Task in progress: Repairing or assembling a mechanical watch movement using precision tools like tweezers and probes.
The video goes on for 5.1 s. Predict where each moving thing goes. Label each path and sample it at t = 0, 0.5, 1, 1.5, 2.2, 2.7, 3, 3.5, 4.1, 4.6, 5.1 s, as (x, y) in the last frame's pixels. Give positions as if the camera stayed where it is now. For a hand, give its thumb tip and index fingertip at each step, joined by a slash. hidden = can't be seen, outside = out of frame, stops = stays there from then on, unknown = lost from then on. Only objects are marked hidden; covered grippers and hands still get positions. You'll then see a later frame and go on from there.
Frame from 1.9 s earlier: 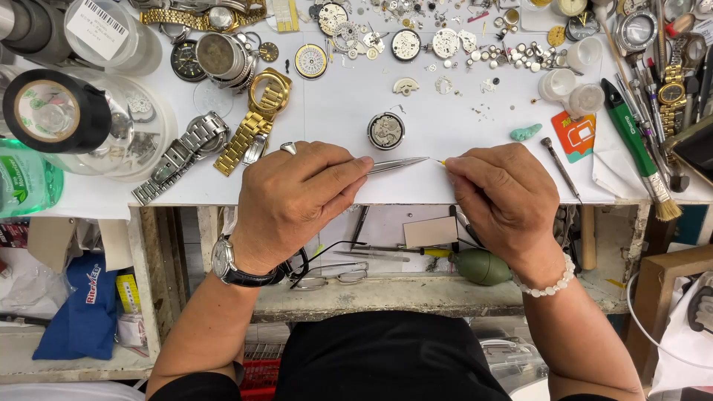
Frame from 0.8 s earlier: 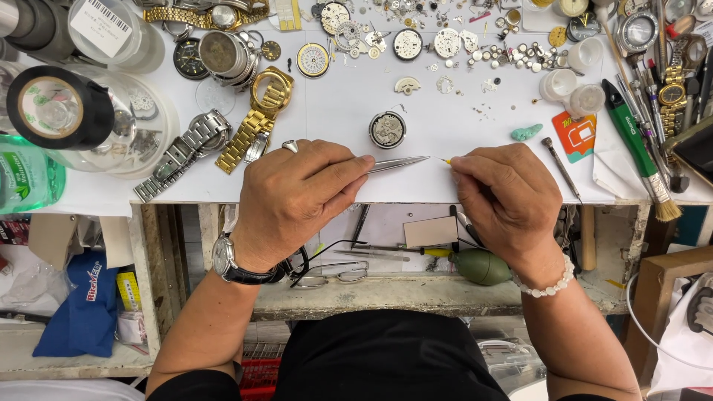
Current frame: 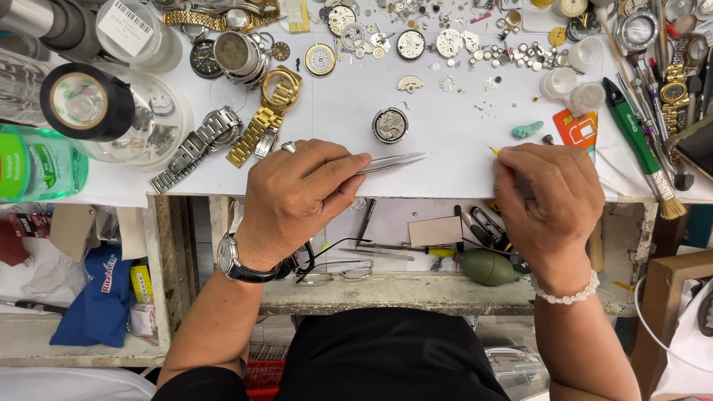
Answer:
steel tweezers: (370, 166) (400, 231) (558, 230) (520, 212) (516, 200) (514, 194) (509, 191) (522, 190) (522, 190) (478, 230) (477, 226)
left hand: (358, 165)/(363, 161) (409, 245)/(402, 223) (429, 187)/(379, 117) (400, 152)/(370, 78) (400, 151)/(376, 81) (400, 151)/(377, 80) (400, 151)/(377, 81) (401, 151)/(378, 81) (401, 151)/(378, 81) (416, 171)/(376, 78) (427, 174)/(378, 121)
right hand: (505, 153)/(508, 158) (440, 238)/(456, 240) (543, 197)/(559, 189) (505, 192)/(516, 174) (505, 175)/(518, 169) (501, 168)/(517, 161) (496, 170)/(512, 161) (509, 166)/(524, 159) (510, 166)/(523, 159) (462, 209)/(470, 206) (463, 204)/(468, 203)

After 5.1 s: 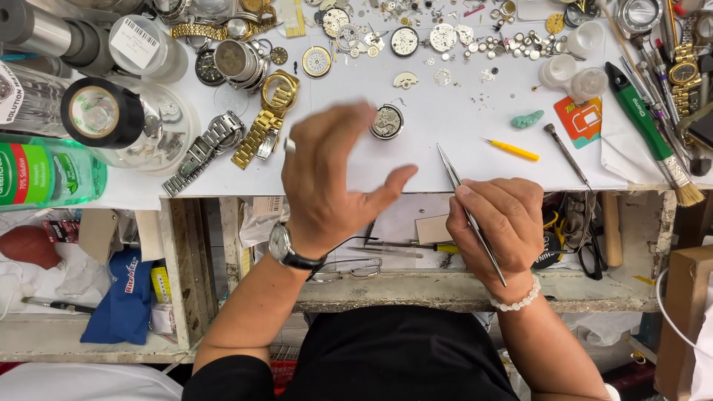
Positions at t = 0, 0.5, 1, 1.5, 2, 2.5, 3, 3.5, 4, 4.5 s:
left hand: (418, 165)/(363, 114) (437, 206)/(437, 173) (435, 195)/(443, 172) (434, 192)/(442, 171) (434, 187)/(443, 170) (433, 188)/(443, 171) (433, 189)/(443, 172) (434, 191)/(442, 172) (431, 204)/(436, 176) (432, 204)/(435, 176)
right hand: (458, 195)/(462, 193) (457, 199)/(462, 198) (450, 199)/(456, 196) (451, 198)/(455, 195) (450, 198)/(454, 195) (451, 198)/(455, 195) (452, 197)/(455, 196) (453, 199)/(457, 198) (459, 198)/(451, 190) (463, 209)/(468, 195)

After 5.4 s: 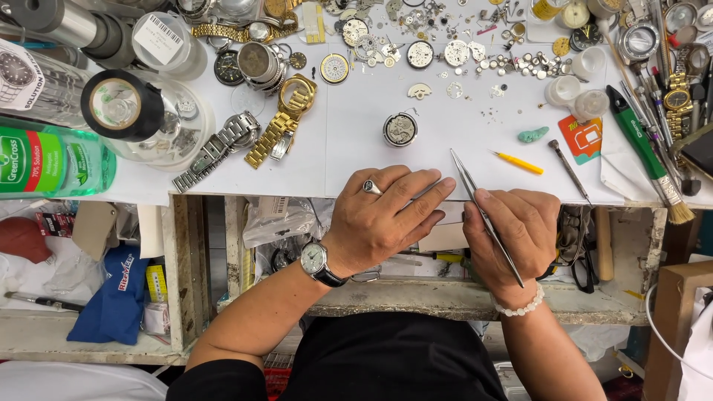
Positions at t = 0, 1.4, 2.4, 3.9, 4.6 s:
steel tweezers: (487, 219) (444, 207) (444, 206) (535, 196) (523, 197)
left hand: (444, 209)/(451, 183) (428, 210)/(429, 183) (429, 207)/(431, 183) (408, 161)/(374, 76) (408, 156)/(380, 81)
right hand: (468, 200)/(478, 195) (428, 191)/(433, 187) (429, 191)/(433, 185) (519, 174)/(534, 165) (507, 176)/(520, 172)

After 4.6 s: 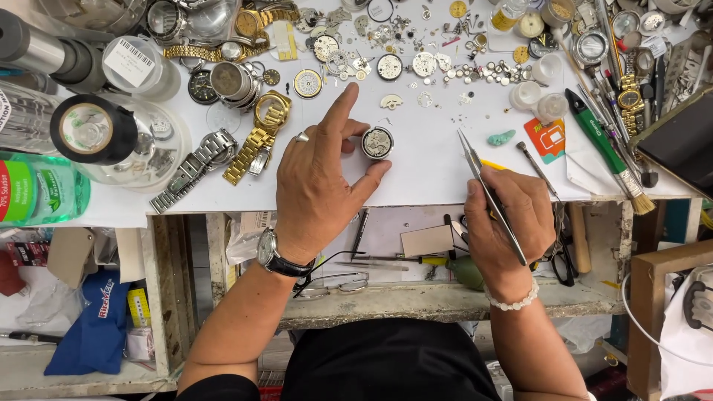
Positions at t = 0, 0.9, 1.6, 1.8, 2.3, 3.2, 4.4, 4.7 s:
steel tweezers: (494, 198) (499, 200) (495, 196) (495, 196) (496, 197) (503, 194) (502, 199) (473, 207)
right hand: (478, 179)/(489, 174) (482, 180)/(493, 176) (482, 177)/(492, 172) (480, 176)/(491, 171) (484, 179)/(493, 172) (486, 173)/(496, 168) (485, 179)/(492, 177) (452, 196)/(461, 185)

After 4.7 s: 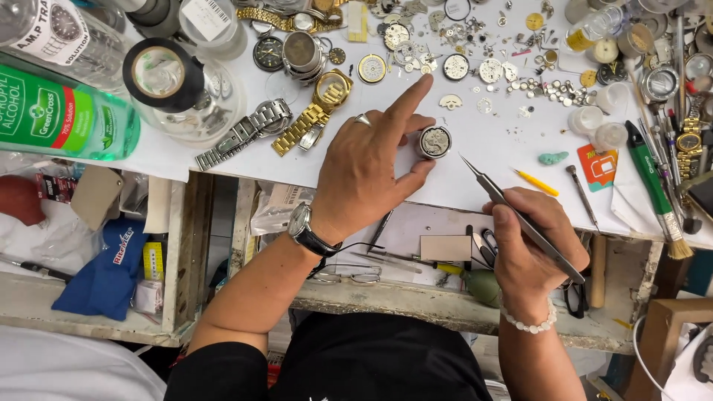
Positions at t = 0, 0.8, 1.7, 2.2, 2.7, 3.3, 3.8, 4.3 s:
steel tweezers: (522, 219) (509, 213) (511, 215) (511, 215) (695, 233) (538, 276) (498, 258) (540, 215)
small metal precision screwdriver: (583, 196) (583, 196) (583, 196) (583, 196) (583, 196) (445, 268) (417, 231) (399, 117)
left hand: (429, 162)/(422, 85) (438, 159)/(419, 85) (441, 163)/(420, 85) (441, 163)/(419, 87) (452, 174)/(427, 84) (475, 297)/(478, 236) (442, 249)/(448, 227) (419, 126)/(414, 120)
right hand: (503, 205)/(515, 196) (489, 193)/(501, 196) (491, 191)/(499, 197) (493, 195)/(499, 199) (691, 214)/(689, 205) (492, 271)/(483, 282) (455, 251)/(464, 251) (519, 200)/(548, 167)

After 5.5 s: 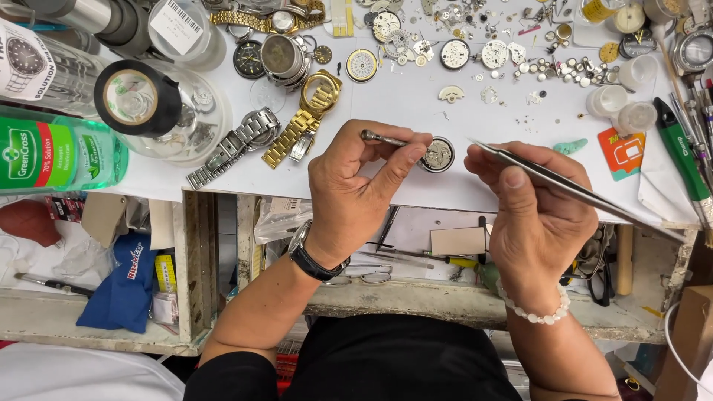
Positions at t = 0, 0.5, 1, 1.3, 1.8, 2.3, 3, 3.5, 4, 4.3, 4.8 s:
right hand: (514, 170)/(518, 150) (499, 164)/(507, 158) (491, 166)/(497, 159) (489, 167)/(494, 158) (488, 167)/(497, 158) (487, 165)/(490, 159) (488, 165)/(494, 159) (489, 167)/(495, 160) (486, 167)/(493, 160) (485, 165)/(487, 161) (485, 167)/(495, 160)

